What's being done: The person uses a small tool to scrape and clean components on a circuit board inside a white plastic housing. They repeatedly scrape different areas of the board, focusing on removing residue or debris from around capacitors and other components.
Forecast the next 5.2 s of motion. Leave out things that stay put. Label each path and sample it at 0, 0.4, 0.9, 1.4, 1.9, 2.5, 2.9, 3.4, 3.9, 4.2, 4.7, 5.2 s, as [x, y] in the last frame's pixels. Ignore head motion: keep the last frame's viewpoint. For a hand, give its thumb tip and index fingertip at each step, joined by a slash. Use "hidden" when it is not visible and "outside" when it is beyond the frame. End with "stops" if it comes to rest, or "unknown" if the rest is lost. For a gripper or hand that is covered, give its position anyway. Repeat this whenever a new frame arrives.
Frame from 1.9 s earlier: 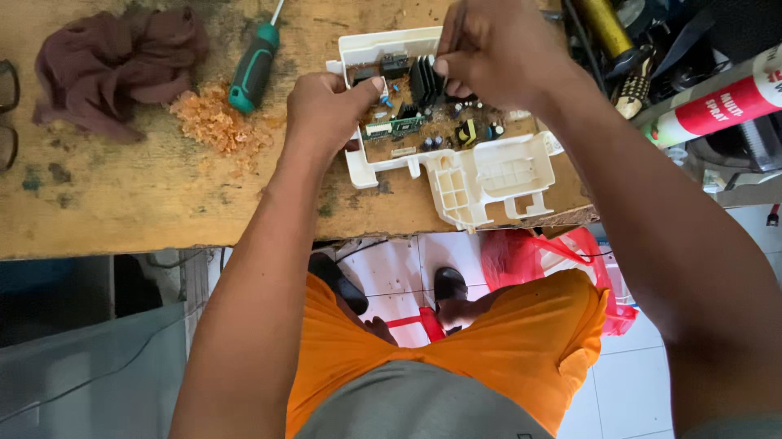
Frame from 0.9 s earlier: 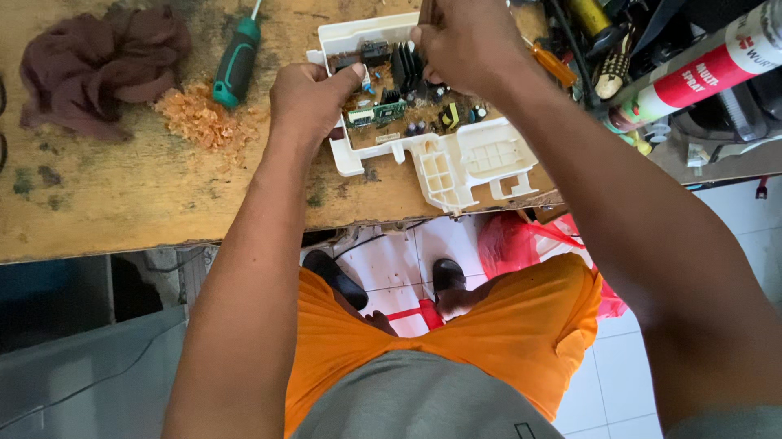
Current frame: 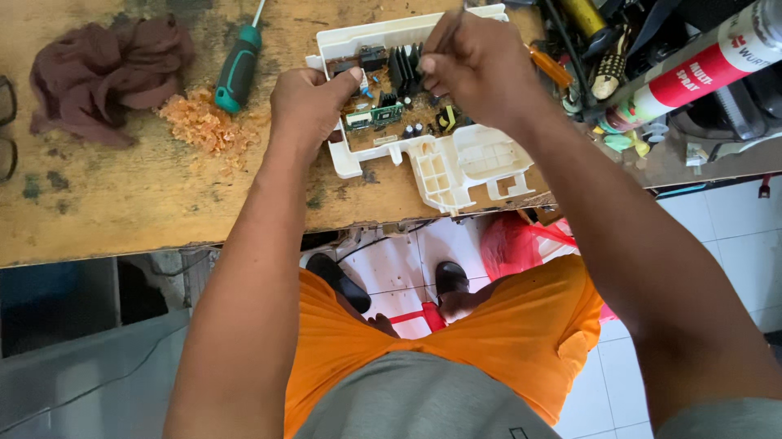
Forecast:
thin metal scraping tool: [440, 49] [439, 48] [453, 100] [449, 110] [485, 115] [480, 162] [481, 165] [469, 163] [460, 148] [460, 147] [449, 112] [450, 159]
left hand: [357, 73]/[335, 106] [357, 75]/[333, 108] [357, 74]/[324, 107] [360, 74]/[327, 108] [357, 75]/[327, 111] [348, 82]/[337, 103] [344, 89]/[338, 82] [347, 91]/[338, 82] [347, 93]/[336, 80] [345, 91]/[337, 84] [344, 95]/[336, 90] [350, 89]/[342, 92]
right hand: [425, 57]/[433, 66] [426, 48]/[435, 56] [429, 104]/[442, 119] [435, 108]/[436, 117] [471, 117]/[463, 117] [466, 162]/[457, 153] [466, 168]/[454, 161] [458, 162]/[445, 153] [455, 151]/[447, 146] [451, 147]/[445, 143] [428, 107]/[435, 118] [439, 157]/[436, 154]

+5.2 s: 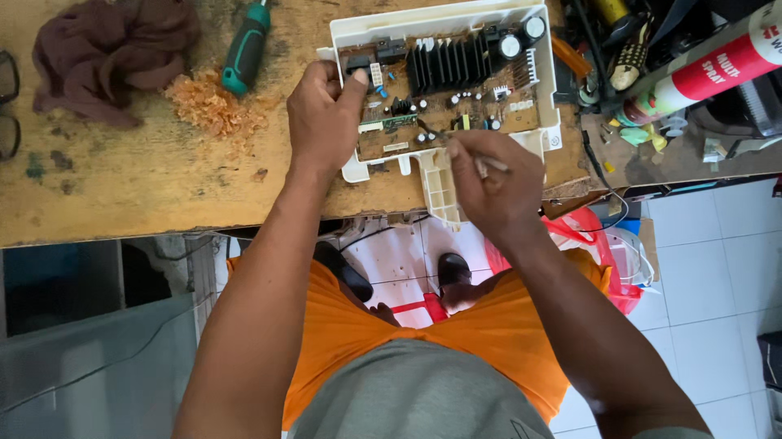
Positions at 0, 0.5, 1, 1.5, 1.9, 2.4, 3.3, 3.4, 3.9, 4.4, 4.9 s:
thin metal scraping tool: [463, 148] [446, 155] [460, 141] [463, 137] [454, 139] [468, 130] [458, 138] stops
left hand: [361, 73]/[353, 76] [359, 74]/[350, 86] [360, 72]/[347, 83] [362, 74]/[350, 82] [360, 73]/[352, 80] [360, 70]/[350, 79] [360, 71]/[345, 91] stops
right hand: [452, 145]/[449, 142] [435, 151]/[435, 157] [449, 141]/[449, 134] [451, 130]/[450, 135] [438, 129]/[429, 127] [451, 120]/[444, 120] [442, 135]/[436, 131] [435, 126]/[430, 126] [442, 125]/[438, 130] [443, 121]/[439, 120] [443, 128]/[441, 133]

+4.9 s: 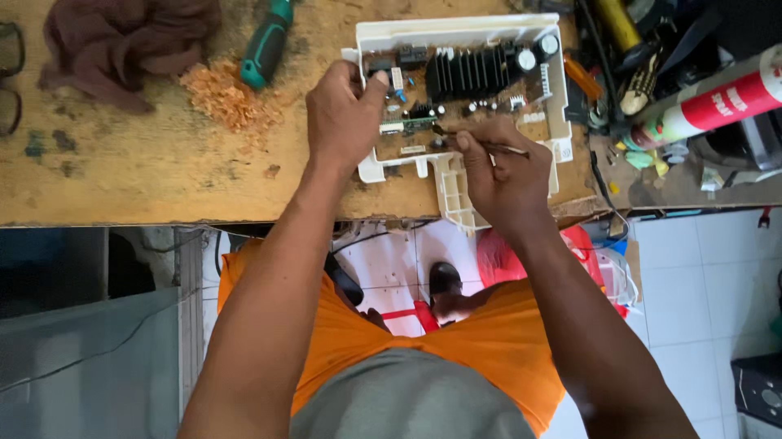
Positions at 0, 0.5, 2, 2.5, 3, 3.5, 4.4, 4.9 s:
thin metal scraping tool: [481, 143] [484, 135] [491, 130] [491, 132] [485, 136] [493, 102] [485, 170] [516, 160]
right hand: [465, 136]/[461, 142] [465, 128]/[458, 126] [472, 121]/[469, 126] [476, 119]/[466, 122] [469, 125]/[462, 132] [480, 89]/[480, 114] [489, 175]/[447, 152] [510, 184]/[477, 147]

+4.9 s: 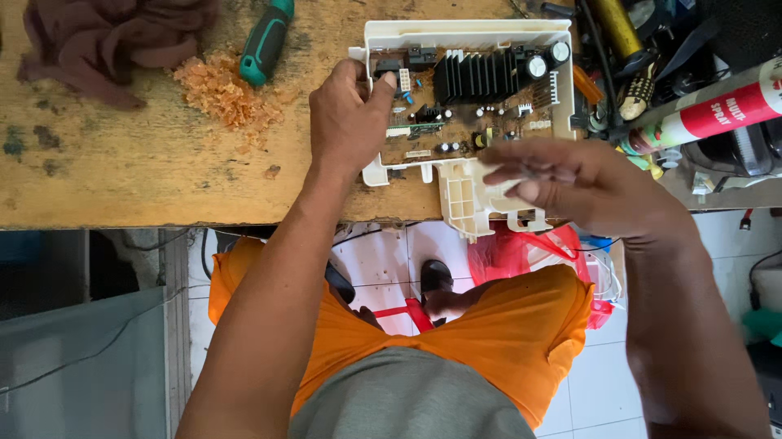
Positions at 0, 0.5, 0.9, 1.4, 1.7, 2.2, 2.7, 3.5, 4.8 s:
thin metal scraping tool: [525, 167] [494, 159] [493, 160] [492, 158] [490, 157] [488, 156] stops
right hand: [520, 191]/[485, 152] [518, 195]/[497, 151] [519, 187]/[495, 151] [521, 178]/[499, 150] [521, 176]/[501, 151] [515, 181]/[495, 149] [506, 185]/[489, 152] [510, 194]/[484, 157] [517, 184]/[488, 158]

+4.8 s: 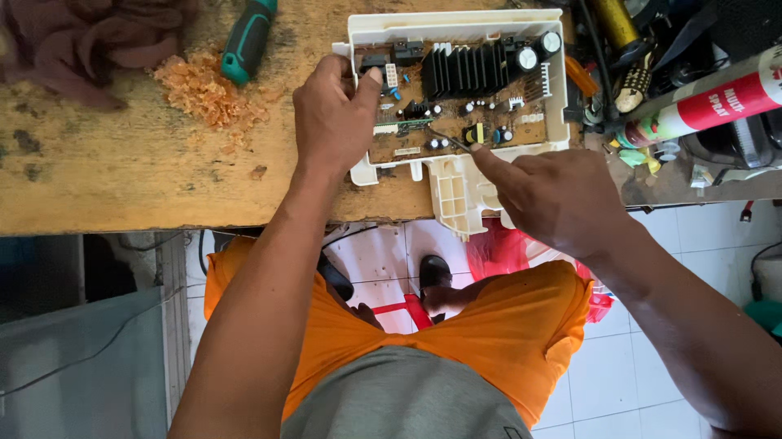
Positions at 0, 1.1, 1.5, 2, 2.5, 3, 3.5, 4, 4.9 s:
thin metal scraping tool: [474, 152] [479, 144] [479, 146] [487, 142] [480, 142] [487, 144] [488, 138] [476, 145] [481, 129]
left hand: [375, 71]/[358, 89] [377, 70]/[362, 91] [378, 72]/[364, 88] [379, 70]/[363, 89] [375, 71]/[363, 89] [373, 70]/[359, 95] [377, 71]/[363, 92] [377, 69]/[366, 88] [377, 71]/[350, 104]
right hand: [509, 180]/[479, 155] [508, 157]/[511, 164] [510, 160]/[491, 153] [514, 158]/[501, 157] [498, 159]/[484, 150] [517, 169]/[503, 166] [514, 154]/[484, 133] [487, 157]/[463, 135] [492, 138]/[488, 137]

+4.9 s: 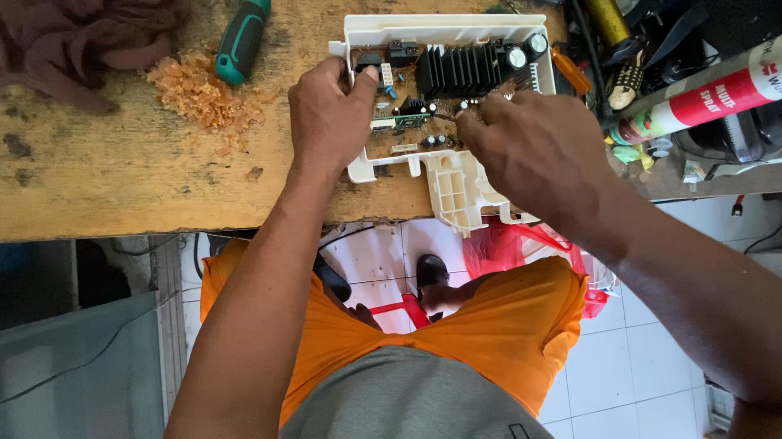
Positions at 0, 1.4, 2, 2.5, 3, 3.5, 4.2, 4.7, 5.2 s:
thin metal scraping tool: [477, 127] [507, 156] [490, 134] [488, 127] [471, 112] [467, 68] [456, 147] [470, 66] [468, 70]
right hand: [488, 136]/[484, 135] [504, 165]/[465, 162] [484, 132]/[473, 130] [487, 124]/[473, 133] [467, 112]/[455, 111] [460, 73]/[464, 93] [450, 140]/[442, 140] [453, 78]/[458, 75] [455, 73]/[463, 73]

